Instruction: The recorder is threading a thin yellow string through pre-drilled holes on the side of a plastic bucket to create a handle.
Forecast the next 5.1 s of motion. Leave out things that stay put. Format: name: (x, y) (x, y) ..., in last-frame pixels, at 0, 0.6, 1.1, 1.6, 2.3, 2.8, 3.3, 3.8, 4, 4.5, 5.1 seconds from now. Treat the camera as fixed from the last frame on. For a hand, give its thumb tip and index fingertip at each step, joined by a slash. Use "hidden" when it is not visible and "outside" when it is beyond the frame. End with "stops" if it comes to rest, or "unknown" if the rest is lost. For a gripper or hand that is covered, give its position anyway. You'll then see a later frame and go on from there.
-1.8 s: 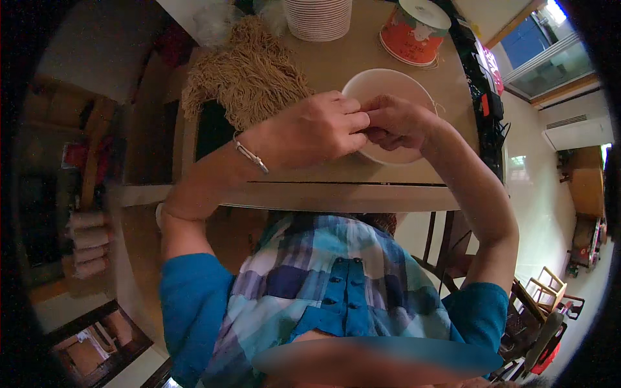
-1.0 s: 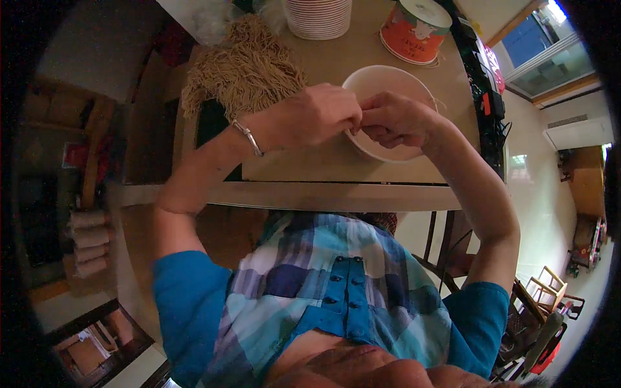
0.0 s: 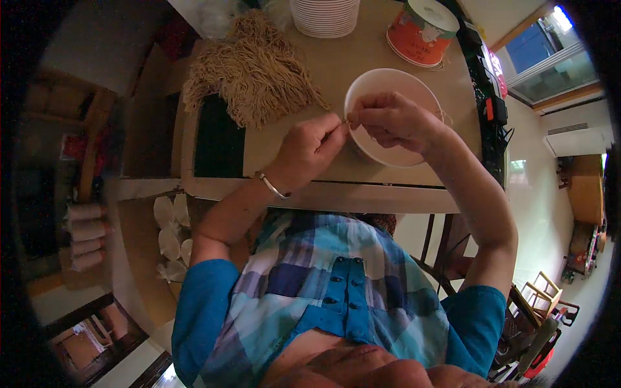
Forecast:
left hand: (345, 130)/(333, 135) (323, 121)/(326, 119) (324, 123)/(328, 125) (332, 131)/(336, 126) (335, 125)/(337, 119) (336, 125)/(336, 120) stops
right hand: (353, 116)/(355, 125) (353, 114)/(354, 125) (355, 119)/(353, 125) (356, 116)/(355, 124) (348, 122)/(351, 123) (348, 124)/(349, 122) (353, 119)/(348, 116) (352, 120)/(351, 122) (361, 110)/(355, 113) (351, 115)/(349, 120) (357, 109)/(351, 108)

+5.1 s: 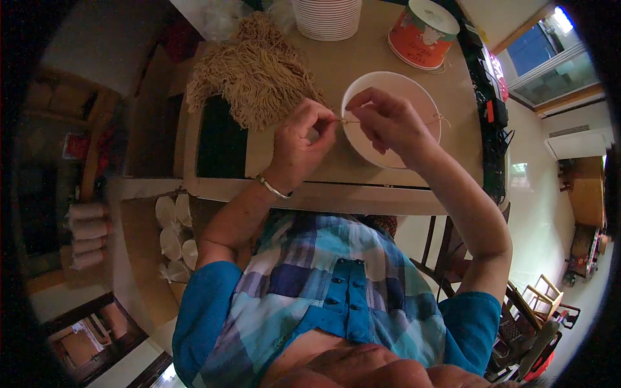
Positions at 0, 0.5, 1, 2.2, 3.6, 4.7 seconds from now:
right hand: (358, 111)/(352, 110) (354, 117)/(352, 115) (349, 125)/(348, 121) (350, 124)/(349, 125) (349, 128)/(350, 130) (352, 123)/(350, 127)

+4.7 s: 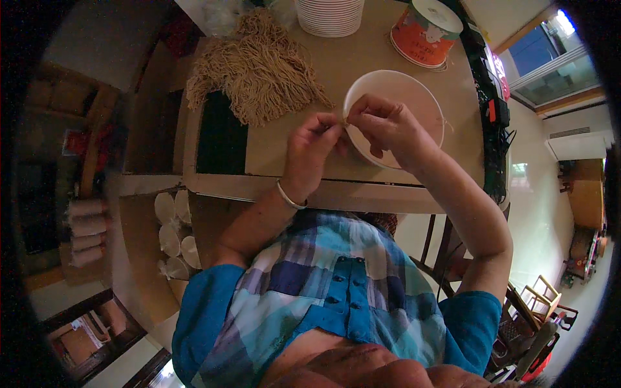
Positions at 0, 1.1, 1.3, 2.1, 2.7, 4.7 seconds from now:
right hand: (353, 120)/(351, 124) (351, 127)/(350, 126) (351, 128)/(351, 128) (352, 127)/(352, 125) (355, 126)/(357, 123) (358, 120)/(359, 112)

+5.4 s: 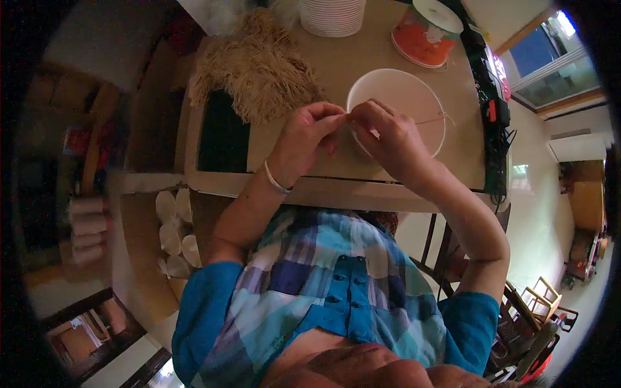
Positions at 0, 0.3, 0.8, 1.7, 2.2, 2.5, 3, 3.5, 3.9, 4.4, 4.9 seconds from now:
right hand: (360, 124)/(360, 119) (360, 129)/(363, 124) (371, 117)/(369, 111) (364, 123)/(364, 120) (356, 124)/(356, 122) (360, 123)/(358, 121) (353, 122)/(354, 121) (358, 123)/(356, 124) (360, 120)/(357, 122) (357, 123)/(355, 123) (356, 126)/(358, 123)

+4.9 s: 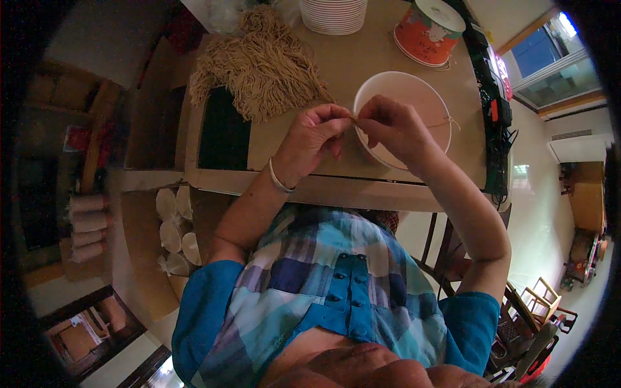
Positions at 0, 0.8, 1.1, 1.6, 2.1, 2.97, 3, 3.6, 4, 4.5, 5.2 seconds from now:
thin yellow string: (354, 118) (355, 119) (358, 121) (361, 120) (362, 118) (359, 118) (359, 118) (359, 117) (359, 119) (364, 121) (367, 120)
left hand: (343, 119)/(349, 118) (346, 119)/(351, 117) (347, 118)/(352, 119) (354, 124)/(355, 119) (348, 119)/(354, 118) (351, 117)/(355, 118) (351, 117)/(355, 118) (348, 116)/(355, 118) (350, 118)/(354, 119) (357, 123)/(359, 119) (363, 120)/(363, 120)
right hand: (358, 125)/(360, 122) (367, 127)/(362, 120) (364, 118)/(365, 113) (365, 114)/(363, 115) (368, 120)/(362, 112) (367, 119)/(365, 120) (367, 119)/(364, 120) (365, 121)/(363, 114) (365, 124)/(366, 117) (368, 118)/(368, 118) (370, 110)/(370, 114)

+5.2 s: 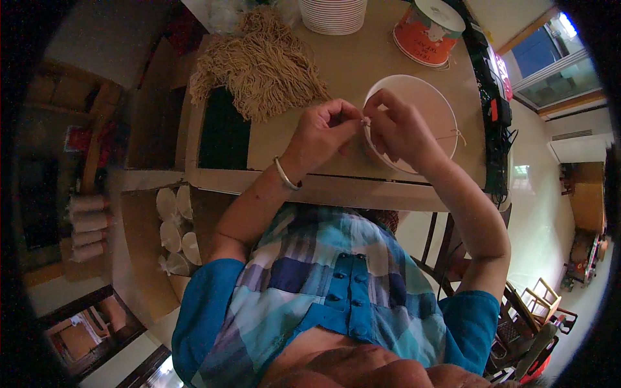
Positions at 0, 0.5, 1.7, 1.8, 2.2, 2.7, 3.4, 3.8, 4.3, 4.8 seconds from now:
white paper bucket: (410, 124) (413, 126) (415, 136) stops
thin yellow string: (366, 121) (365, 118) (365, 121) (366, 121) (367, 122) (373, 128) (375, 125) (379, 128) (373, 125) (374, 126)
left hand: (361, 121)/(361, 121) (358, 121)/(363, 121) (359, 118)/(366, 121) (361, 119)/(366, 121) (362, 122)/(365, 123) (368, 128)/(368, 125) (368, 127)/(371, 123) (368, 127)/(371, 126) (369, 130)/(370, 127) (370, 133)/(370, 130)
right hand: (368, 111)/(368, 115) (370, 121)/(366, 113) (371, 121)/(370, 122) (372, 124)/(371, 123) (371, 126)/(375, 123) (375, 119)/(377, 121) (383, 111)/(382, 124) (388, 127)/(389, 123) (379, 126)/(378, 128) (375, 123)/(379, 129)

